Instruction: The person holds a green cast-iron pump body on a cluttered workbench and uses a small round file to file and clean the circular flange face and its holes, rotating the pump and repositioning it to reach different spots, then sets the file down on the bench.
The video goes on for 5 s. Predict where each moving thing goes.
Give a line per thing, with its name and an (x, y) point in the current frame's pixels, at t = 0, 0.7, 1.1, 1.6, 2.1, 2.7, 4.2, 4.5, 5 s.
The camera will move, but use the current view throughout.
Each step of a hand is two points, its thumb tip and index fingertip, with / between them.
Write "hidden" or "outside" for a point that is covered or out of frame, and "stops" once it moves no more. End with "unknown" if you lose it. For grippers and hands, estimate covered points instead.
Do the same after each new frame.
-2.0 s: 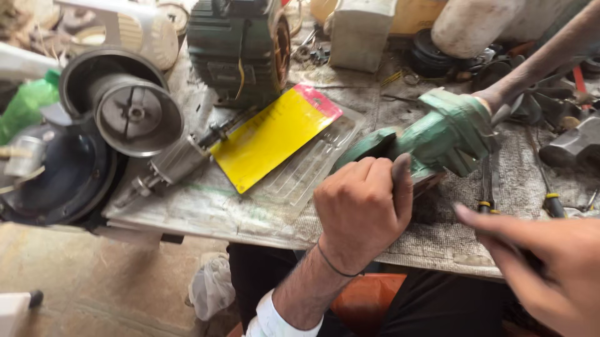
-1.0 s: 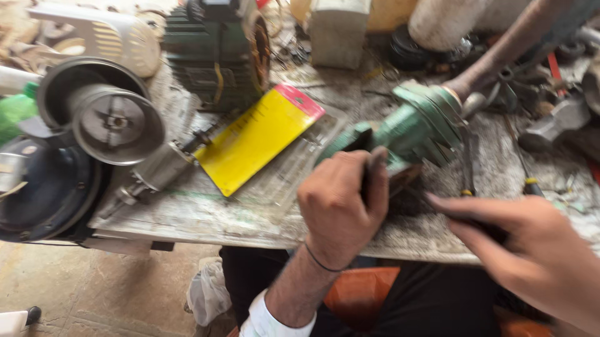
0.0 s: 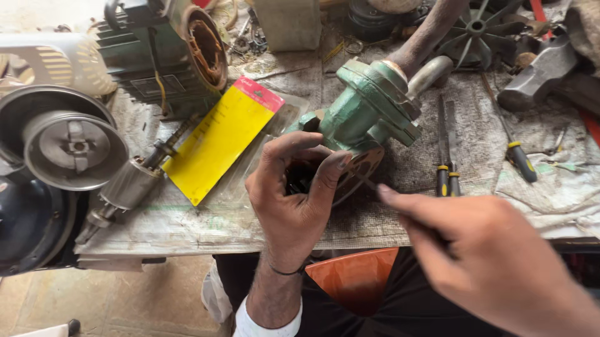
small round file with black and yellow handle: (371, 184) (385, 193) (371, 185) (378, 177) (374, 177) (369, 174) (367, 177) (372, 180) (365, 183)
left hand: (345, 156)/(316, 138) (345, 153)/(321, 143) (349, 157)/(325, 148) (349, 152)/(326, 145) (351, 151)/(331, 149) (349, 152)/(329, 151) (349, 148)/(327, 143) stops
right hand: (403, 227)/(376, 192) (412, 223)/(394, 198) (407, 228)/(387, 197) (415, 216)/(394, 173) (415, 225)/(389, 184) (384, 219)/(383, 174) (412, 228)/(387, 183) (413, 225)/(384, 186) (401, 249)/(378, 188)

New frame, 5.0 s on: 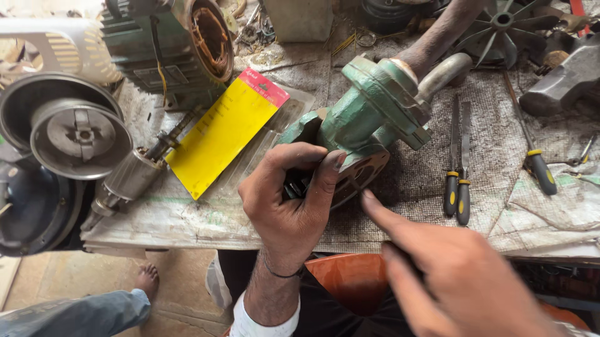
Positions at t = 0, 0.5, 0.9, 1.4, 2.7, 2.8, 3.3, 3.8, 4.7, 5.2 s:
green cast-iron pump body with pipes: (358, 116) (356, 119) (350, 122) (337, 124) (314, 146) (313, 146) (305, 144) (309, 143) (315, 136) (327, 131)
small round file with black and yellow handle: (360, 190) (379, 226) (368, 182) (371, 192) (352, 206) (364, 211) (359, 211) (364, 207) (357, 204) (396, 212)
left hand: (340, 158)/(317, 152) (338, 158)/(317, 152) (337, 160)/(316, 155) (331, 163)/(309, 157) (309, 182)/(292, 175) (309, 185)/(289, 175) (302, 184)/(282, 177) (317, 187)/(287, 175) (312, 175)/(282, 155) (303, 159)/(278, 147)
right hand: (393, 262)/(373, 195) (382, 264)/(368, 204) (409, 252)/(392, 194) (410, 246)/(385, 209) (392, 276)/(369, 231) (401, 274)/(377, 230) (392, 265)/(369, 224) (393, 262)/(369, 218) (392, 258)/(379, 218) (425, 256)/(420, 219)

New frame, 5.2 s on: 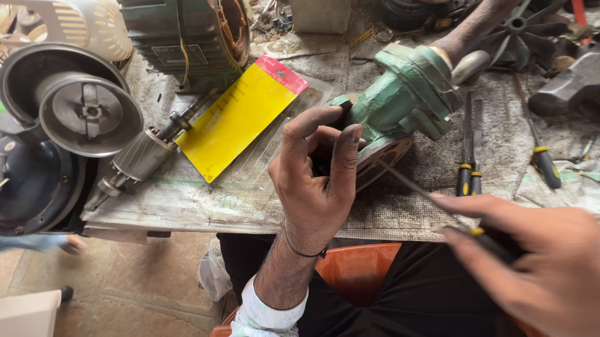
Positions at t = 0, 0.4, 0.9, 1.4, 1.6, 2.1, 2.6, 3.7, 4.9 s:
green cast-iron pump body with pipes: (386, 103) (400, 94) (390, 69) (375, 60) (371, 58) (367, 69) (370, 74) (396, 86) (403, 96)
small round file with black and yellow handle: (424, 194) (464, 184) (472, 185) (465, 172) (459, 168) (435, 166) (420, 166) (400, 177) (405, 183)
left hand: (357, 131)/(334, 118) (371, 125)/(344, 106) (377, 113)/(358, 104) (349, 101)/(338, 88) (346, 101)/(335, 88) (348, 111)/(341, 99) (356, 116)/(349, 105) (382, 128)/(369, 126) (392, 134)/(378, 138)
right hand: (452, 235)/(448, 201) (499, 210)/(491, 192) (499, 207)/(501, 184) (485, 200)/(485, 169) (481, 198)/(481, 165) (472, 203)/(460, 174) (449, 201)/(437, 172) (423, 227)/(413, 192) (437, 235)/(430, 199)

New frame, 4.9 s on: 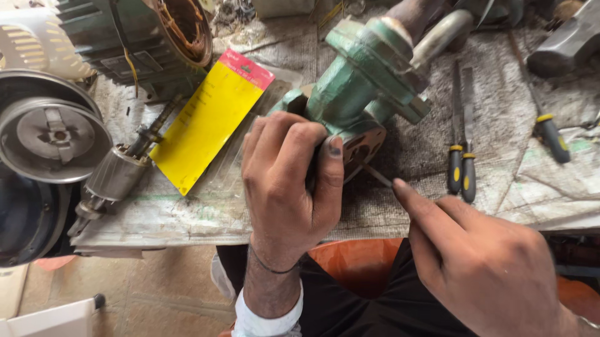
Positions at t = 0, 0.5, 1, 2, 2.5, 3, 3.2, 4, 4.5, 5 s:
green cast-iron pump body with pipes: (343, 92) (333, 92) (330, 94) (325, 94) (326, 96) stops
left hand: (337, 139)/(323, 145) (332, 140)/(317, 143) (330, 139)/(316, 142) (325, 144)/(301, 161) (323, 148)/(301, 165) (320, 145)/(301, 169) (323, 144)/(303, 168) (322, 146)/(301, 169) (321, 145)/(300, 166) (323, 149)/(302, 170)
right hand: (422, 236)/(410, 196) (415, 247)/(395, 201) (405, 244)/(384, 192) (422, 244)/(401, 201) (409, 243)/(384, 196) (413, 241)/(388, 200) (417, 248)/(393, 207) (413, 233)/(388, 191) (426, 228)/(395, 186) (423, 229)/(392, 187)

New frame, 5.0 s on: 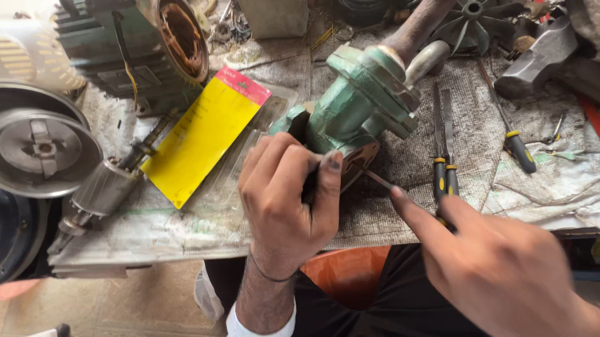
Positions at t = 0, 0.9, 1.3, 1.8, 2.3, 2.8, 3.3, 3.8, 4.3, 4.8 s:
green cast-iron pump body with pipes: (343, 109) (348, 109) (346, 113) (343, 113) (346, 114) (350, 112) (354, 113) (358, 113) (353, 112) (349, 114)
small round file with black and yellow handle: (382, 183) (380, 187) (387, 187) (376, 194) (389, 191) (446, 156) (431, 156) (432, 153) stops
left hand: (338, 154)/(317, 174) (339, 153)/(317, 175) (339, 157)/(315, 177) (339, 158)/(313, 179) (341, 161)/(317, 179) (355, 163)/(323, 162) (378, 156)/(330, 177) (377, 157)/(324, 169) (345, 156)/(310, 159) (303, 163)/(295, 166)
right hand: (423, 230)/(393, 192) (426, 241)/(404, 204) (426, 241)/(400, 203) (416, 247)/(392, 206) (443, 245)/(415, 207) (484, 199)/(479, 173) (461, 199)/(452, 168) (460, 193)/(451, 164) stops

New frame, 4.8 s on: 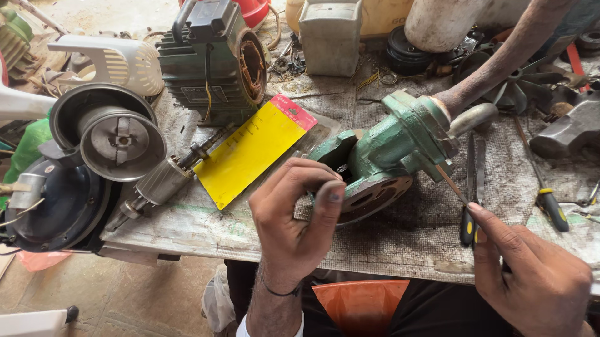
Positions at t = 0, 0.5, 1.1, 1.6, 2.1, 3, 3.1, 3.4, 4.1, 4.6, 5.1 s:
green cast-iron pump body with pipes: (388, 144) (388, 144) (388, 144) (388, 144) (388, 144) (388, 144) (388, 144) (394, 142) (376, 121) (367, 113) (372, 117)
small round file with black and yellow handle: (461, 197) (460, 197) (461, 197) (461, 204) (460, 203) (551, 179) (569, 180) (556, 240) (428, 224) (420, 219) (415, 214)
left hand: (342, 179)/(334, 181) (279, 176)/(312, 163) (346, 182)/(312, 140) (371, 196)/(327, 133) (373, 193)/(337, 133) (343, 180)/(308, 130) (386, 209)/(349, 136) (389, 191)/(379, 136) (365, 162)/(339, 146) (345, 156)/(333, 133) (352, 159)/(345, 128)
right hand: (484, 232)/(477, 203) (483, 232)/(477, 203) (483, 234)/(478, 204) (486, 239)/(479, 210) (487, 243)/(481, 214) (563, 221)/(561, 199) (575, 231)/(562, 230) (553, 254)/(547, 249) (474, 270)/(446, 237) (460, 269)/(433, 232) (454, 258)/(431, 224)

